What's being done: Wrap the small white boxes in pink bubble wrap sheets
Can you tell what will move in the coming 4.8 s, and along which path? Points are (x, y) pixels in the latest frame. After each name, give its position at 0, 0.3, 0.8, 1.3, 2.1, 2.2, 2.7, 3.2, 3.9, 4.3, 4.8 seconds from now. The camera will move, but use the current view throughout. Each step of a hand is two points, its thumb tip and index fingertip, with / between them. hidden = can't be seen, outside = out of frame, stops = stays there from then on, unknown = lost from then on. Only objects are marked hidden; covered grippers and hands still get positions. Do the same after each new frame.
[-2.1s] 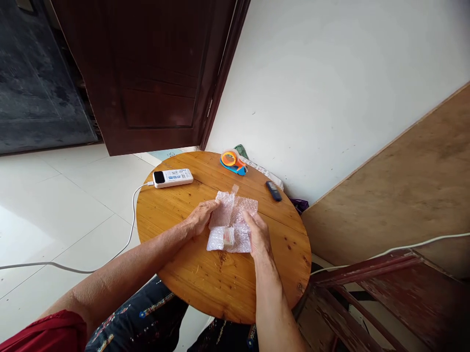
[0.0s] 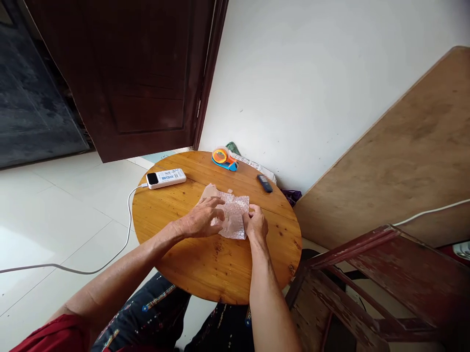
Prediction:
pink bubble wrap sheet: (228, 212) (220, 227) (215, 227) (213, 226) (213, 226) (213, 226) (212, 224) (211, 224) (212, 220) stops
left hand: (218, 229)/(221, 226) (202, 277)/(207, 264) (219, 252)/(221, 248) (218, 268)/(221, 259) (218, 268)/(220, 258) (220, 267)/(221, 257) (217, 268)/(220, 257) (180, 247)/(184, 243) (177, 226)/(179, 221) (182, 226)/(184, 218) (188, 231)/(190, 230)
right hand: (246, 213)/(247, 206) (246, 213)/(246, 206) (246, 213)/(246, 206) (224, 224)/(224, 205) (255, 234)/(252, 224) (239, 234)/(234, 222) (233, 231)/(230, 222) stops

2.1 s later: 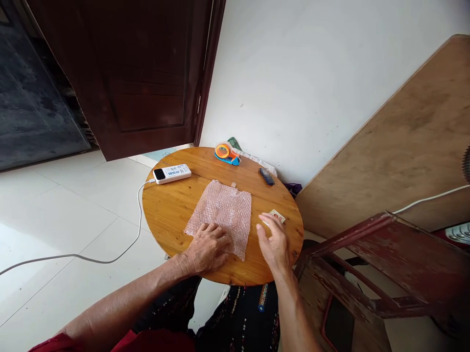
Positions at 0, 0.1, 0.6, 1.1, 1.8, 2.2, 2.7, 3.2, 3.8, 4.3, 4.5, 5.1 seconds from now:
small white box with red print: (278, 217) (278, 217) (278, 217) (278, 217) (278, 217) (278, 217) (278, 217) (278, 217) (276, 218) (255, 207) (235, 205) (226, 213)
left hand: (227, 255)/(229, 247) (229, 254)/(230, 246) (226, 256)/(229, 245) (191, 237)/(195, 233) (187, 218)/(188, 214) (191, 218)/(193, 211) (197, 222)/(199, 222) (224, 223)/(227, 217) (235, 234)/(235, 218) (230, 219)/(237, 209) (217, 197)/(227, 195) (217, 200)/(224, 199)
right hand: (261, 223)/(258, 214) (246, 223)/(241, 213) (240, 222)/(237, 214) (238, 221)/(236, 215) (239, 220)/(237, 215) (238, 218)/(237, 214) (240, 219)/(237, 214) (242, 218)/(238, 215) (273, 223)/(281, 205) (251, 213)/(255, 205) (231, 214)/(235, 205) (226, 222)/(226, 206)

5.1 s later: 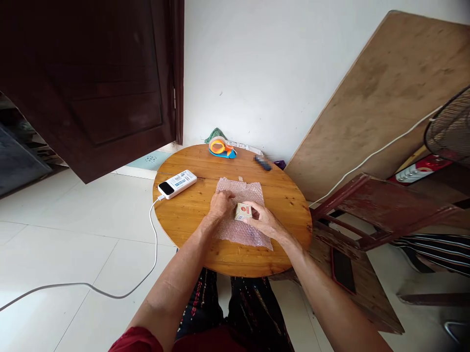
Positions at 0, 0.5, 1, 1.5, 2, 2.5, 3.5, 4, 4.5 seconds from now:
pink bubble wrap sheet: (242, 211) (242, 211) (242, 211) (244, 206) (242, 211) (244, 202) (243, 205) (244, 202) (242, 201)
left hand: (229, 199)/(235, 196) (227, 200)/(232, 198) (228, 208)/(234, 204) (237, 238)/(241, 224) (232, 230)/(237, 229) (237, 215)/(239, 216) (237, 212)/(238, 212) (239, 210)/(240, 206) (219, 212)/(221, 202)
right hand: (246, 219)/(240, 204) (243, 218)/(239, 203) (256, 227)/(252, 215) (259, 230)/(253, 235) (247, 216)/(241, 205) (257, 219)/(249, 206) (249, 208)/(250, 211) (251, 222)/(245, 218) (241, 221)/(237, 215)

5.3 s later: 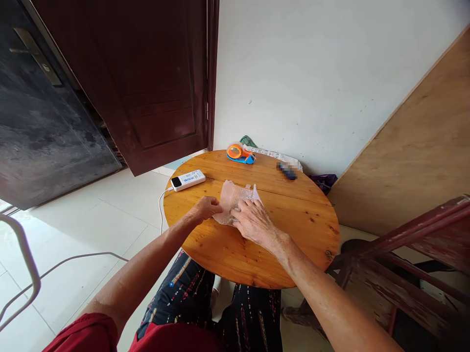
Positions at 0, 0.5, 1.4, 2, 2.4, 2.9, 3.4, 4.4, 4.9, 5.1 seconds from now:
pink bubble wrap sheet: (236, 202) (245, 204) (254, 210) (253, 212) (249, 208) (245, 209) (245, 206) (247, 211) (248, 207) (246, 223)
left hand: (221, 210)/(220, 210) (235, 215)/(239, 215) (238, 219)/(246, 222) (242, 222)/(249, 223) (245, 220)/(246, 222) (244, 225)/(248, 203) (243, 221)/(246, 208) (242, 224)/(253, 218) (240, 223)/(242, 210) (238, 222)/(239, 206)
right hand: (235, 220)/(234, 216) (237, 219)/(235, 197) (267, 225)/(277, 214) (263, 217)/(267, 205) (247, 212)/(250, 202) (250, 223)/(247, 202) (247, 226)/(241, 199) (247, 198)/(251, 198) (248, 202)/(248, 201) (251, 221)/(247, 223)

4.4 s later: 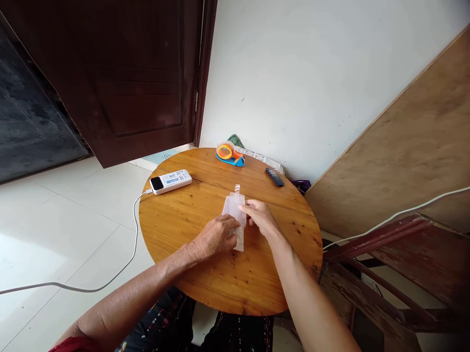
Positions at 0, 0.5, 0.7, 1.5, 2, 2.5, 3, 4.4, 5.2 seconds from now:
small white box with red print: hidden hidden hidden (233, 244) (235, 239) (234, 237) (233, 236) hidden (234, 234)
pink bubble wrap sheet: (235, 220) (238, 218) (236, 237) (234, 236) (235, 233) (234, 235) (232, 235) (235, 230) (234, 234)
left hand: (230, 235)/(241, 229) (228, 234)/(231, 220) (226, 233)/(228, 215) (233, 229)/(223, 234) (235, 239)/(230, 212) (235, 234)/(232, 211) (236, 230)/(232, 213) (233, 233)/(234, 231) (227, 235)/(232, 228)
right hand: (236, 205)/(239, 204) (241, 214)/(239, 211) (242, 237)/(238, 238) (236, 228)/(235, 230) (240, 215)/(237, 218) (241, 230)/(234, 229) (239, 230)/(230, 225) (239, 240)/(232, 234) (252, 237)/(247, 231)

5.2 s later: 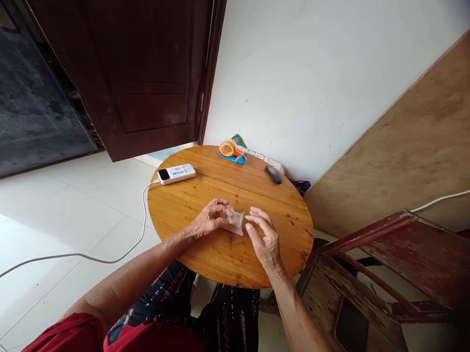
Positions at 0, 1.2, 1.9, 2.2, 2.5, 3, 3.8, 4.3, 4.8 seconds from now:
left hand: (227, 223)/(232, 217) (227, 228)/(229, 201) (227, 227)/(228, 201) (228, 228)/(229, 202) (228, 227)/(229, 202) (228, 227)/(229, 202) (228, 227)/(230, 202) (235, 231)/(233, 197) (235, 218)/(235, 210)
right hand: (249, 224)/(245, 219) (244, 214)/(237, 217) (241, 217)/(237, 222) (239, 222)/(236, 226) (240, 218)/(236, 223) (238, 220)/(235, 224) (240, 220)/(235, 223) (251, 194)/(248, 199) (247, 181)/(244, 182)

